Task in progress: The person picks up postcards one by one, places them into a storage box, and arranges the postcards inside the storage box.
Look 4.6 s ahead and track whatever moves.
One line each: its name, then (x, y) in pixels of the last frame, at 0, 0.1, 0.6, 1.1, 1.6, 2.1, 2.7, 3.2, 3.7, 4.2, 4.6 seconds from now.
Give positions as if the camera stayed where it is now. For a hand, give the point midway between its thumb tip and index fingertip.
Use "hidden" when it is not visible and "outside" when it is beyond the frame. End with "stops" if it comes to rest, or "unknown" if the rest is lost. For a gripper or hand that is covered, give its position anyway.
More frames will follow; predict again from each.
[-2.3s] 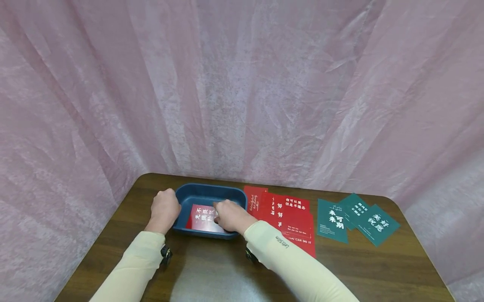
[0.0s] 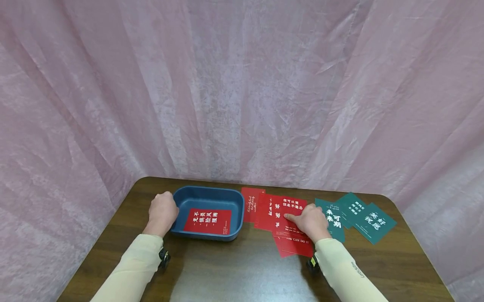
red postcard reading 你可以慢 但是不能怂: (296, 216) (296, 216) (297, 217) (296, 218) (296, 218) (297, 218) (301, 215) (301, 210) (299, 200) (289, 191) (276, 185)
right hand: (295, 216) (296, 216) (296, 218) (297, 219) (298, 218) (299, 216) (303, 207) (306, 199) (303, 192) (290, 184) (277, 176)

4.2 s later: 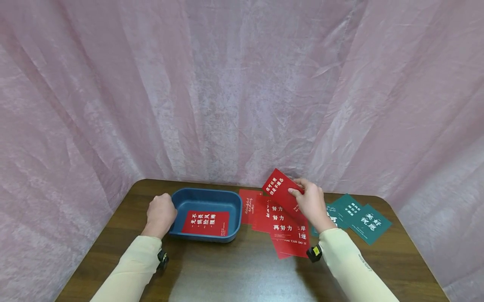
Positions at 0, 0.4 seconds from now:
red postcard reading 你可以慢 但是不能怂: (286, 192) (273, 186)
right hand: (287, 185) (275, 177)

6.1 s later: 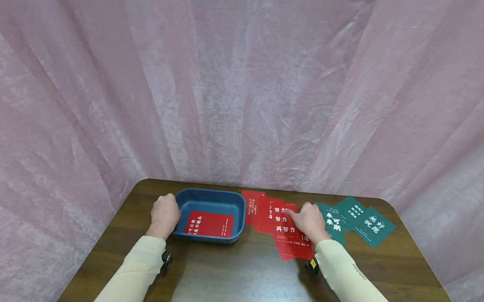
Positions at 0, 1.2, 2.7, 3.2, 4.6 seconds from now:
red postcard reading 努力 努力 再努力: (285, 222) (288, 222) (291, 221) (294, 219) (284, 197)
right hand: (291, 212) (293, 222) (292, 220) (297, 210) (286, 183)

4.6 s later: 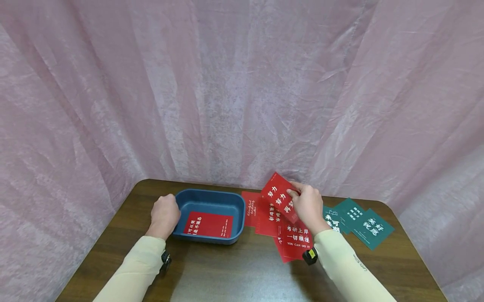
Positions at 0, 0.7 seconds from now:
red postcard reading 努力 努力 再努力: (284, 198) (270, 185)
right hand: (286, 185) (272, 173)

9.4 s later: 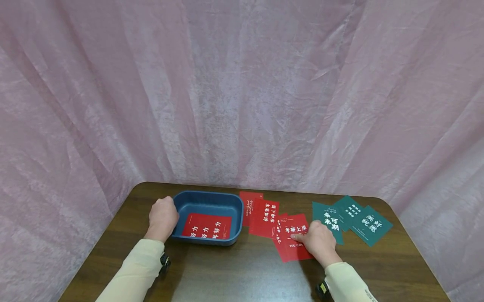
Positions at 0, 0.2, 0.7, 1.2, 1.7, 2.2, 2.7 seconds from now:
red postcard reading 考研上岸 一切顺遂: (298, 237) (298, 236) (298, 230) (299, 227) (301, 221) (296, 213) (282, 201)
right hand: (300, 236) (299, 236) (298, 226) (299, 218) (302, 210) (299, 202) (284, 190)

